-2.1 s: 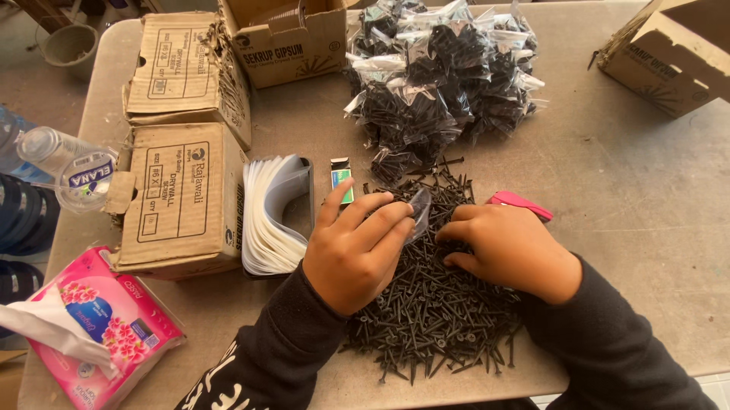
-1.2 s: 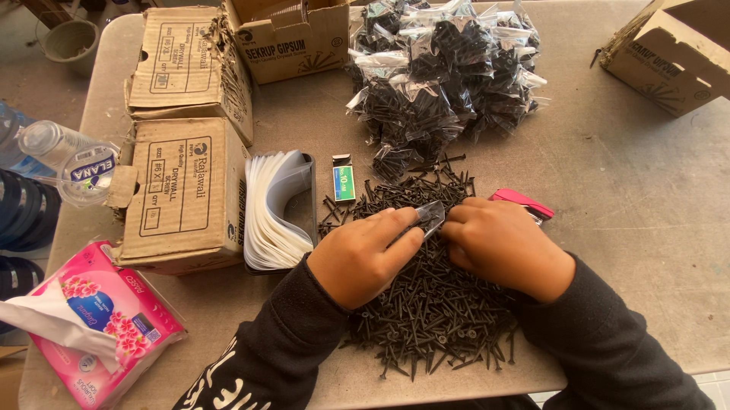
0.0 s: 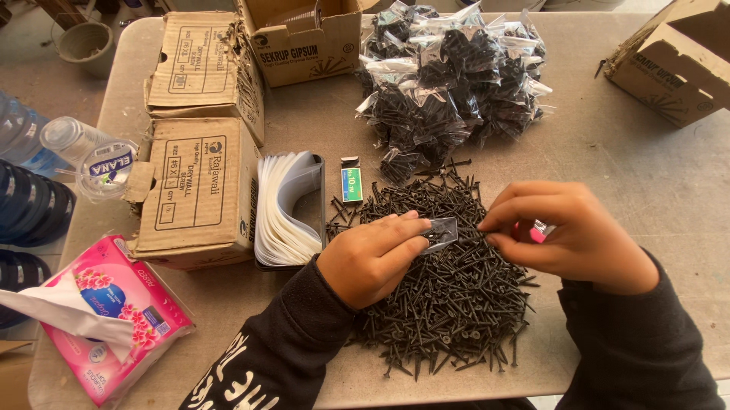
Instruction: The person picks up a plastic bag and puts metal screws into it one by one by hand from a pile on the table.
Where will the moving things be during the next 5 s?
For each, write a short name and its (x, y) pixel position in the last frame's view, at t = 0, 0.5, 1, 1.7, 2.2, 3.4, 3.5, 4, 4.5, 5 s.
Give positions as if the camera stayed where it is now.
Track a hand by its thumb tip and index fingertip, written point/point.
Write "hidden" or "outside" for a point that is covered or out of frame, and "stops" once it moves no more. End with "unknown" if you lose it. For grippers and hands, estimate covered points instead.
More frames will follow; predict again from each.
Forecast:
black metal screw: hidden hidden hidden hidden hidden (464, 245) (444, 246) hidden hidden hidden
right hand: (486, 238)/(482, 236) (441, 245)/(441, 241) (471, 252)/(472, 232) (483, 236)/(476, 231) (456, 239)/(447, 233) (479, 253)/(473, 244) (457, 252)/(454, 245) (468, 241)/(456, 223) (459, 242)/(457, 241) (435, 252)/(437, 246)

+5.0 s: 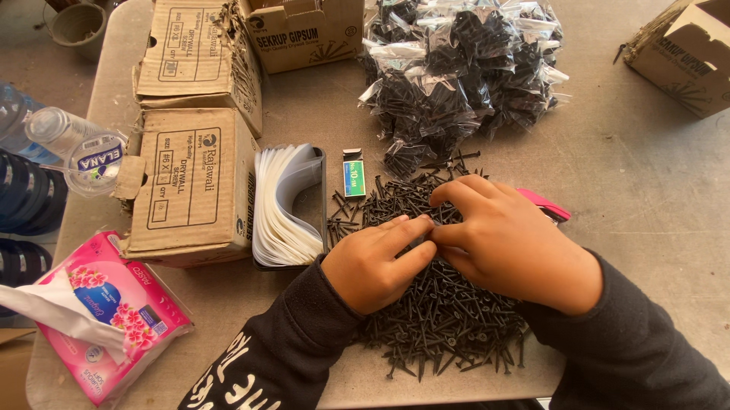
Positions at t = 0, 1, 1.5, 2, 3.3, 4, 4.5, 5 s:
right hand: (441, 246)/(443, 241) (481, 233)/(487, 229) (472, 246)/(482, 232) (492, 220)/(479, 211) (450, 263)/(461, 241) (477, 225)/(471, 218) (483, 223)/(457, 219) (467, 256)/(473, 232)

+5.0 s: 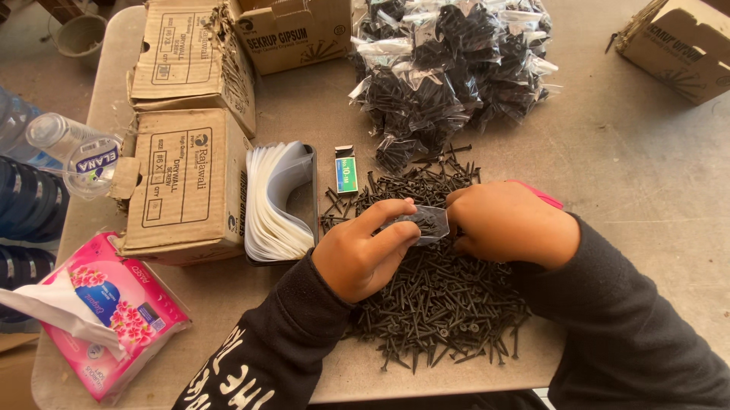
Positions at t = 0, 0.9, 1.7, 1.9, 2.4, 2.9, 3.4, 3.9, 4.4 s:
left hand: (411, 235)/(418, 232) (407, 237)/(413, 233) (405, 238)/(415, 233) (407, 241)/(417, 235) (405, 241)/(416, 235) (406, 233)/(411, 230) (396, 236)/(411, 229) stops
right hand: (459, 250)/(464, 226) (488, 241)/(476, 245) (455, 226)/(449, 220) (439, 225)/(436, 222) (446, 233)/(430, 229) (448, 228)/(435, 230) (458, 231)/(444, 222) (456, 252)/(460, 250) (478, 226)/(462, 216)

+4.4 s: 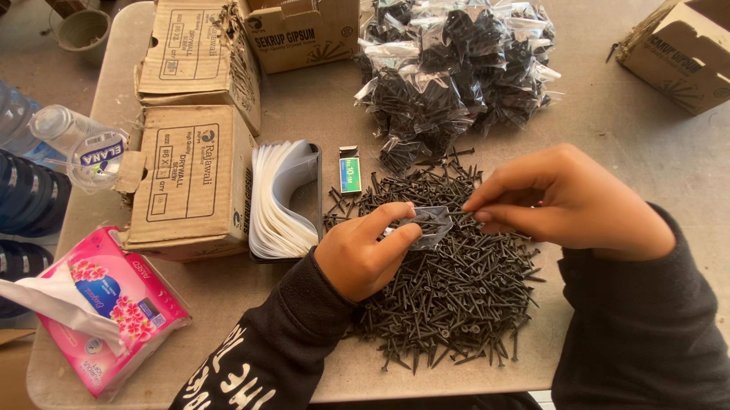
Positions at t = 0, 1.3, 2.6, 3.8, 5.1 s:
left hand: (400, 235)/(414, 228) (418, 246)/(425, 243) (407, 241)/(420, 233) (410, 242)/(418, 236) (403, 242)/(417, 235)
right hand: (482, 226)/(467, 215) (470, 226)/(476, 224) (471, 208)/(456, 205) (457, 211)/(457, 203) (470, 217)/(463, 211)

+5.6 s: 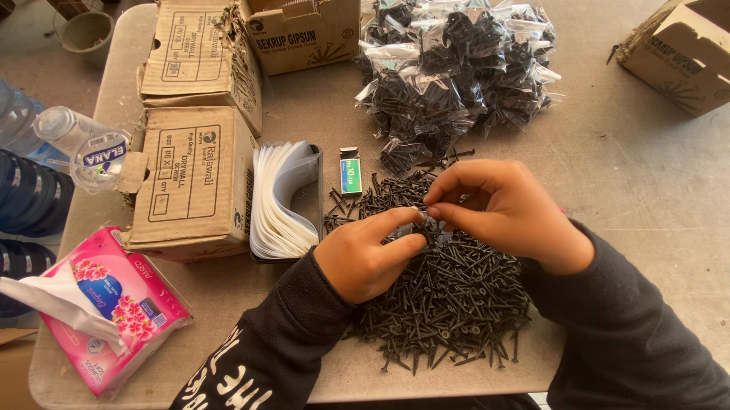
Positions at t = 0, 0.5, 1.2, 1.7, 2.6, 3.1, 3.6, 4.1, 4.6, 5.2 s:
right hand: (429, 213)/(428, 207) (444, 259)/(426, 238) (467, 219)/(433, 212) (462, 227)/(462, 219) (459, 220)/(458, 216) (427, 236)/(430, 228) (470, 218)/(454, 221) (472, 225)/(470, 223) (473, 224)/(457, 219) (442, 229)/(438, 217)

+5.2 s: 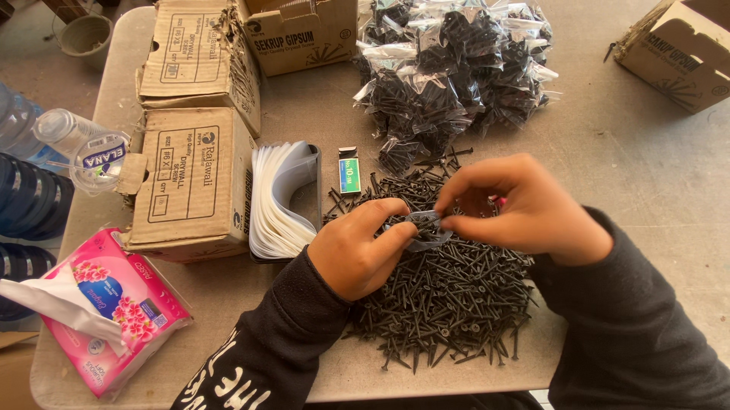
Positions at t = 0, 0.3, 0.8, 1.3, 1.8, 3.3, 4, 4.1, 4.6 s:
small clear plastic bag: (425, 230) (415, 230) (409, 225) (414, 221) (421, 225) (443, 227) (442, 228) (442, 233) (438, 228)
left hand: (403, 235)/(415, 227) (399, 230)/(417, 231) (400, 229)/(414, 230) (400, 236)/(416, 231) (433, 250)/(410, 182) (444, 267)/(416, 202) (436, 260)/(412, 197) (435, 262)/(410, 199) (432, 256)/(404, 195)
right hand: (441, 226)/(436, 214) (434, 229)/(428, 224) (425, 233)/(425, 226) (428, 236)/(430, 233) (449, 238)/(453, 234) (454, 253)/(473, 248) (436, 293)/(418, 185) (423, 268)/(415, 215) (463, 227)/(467, 161)

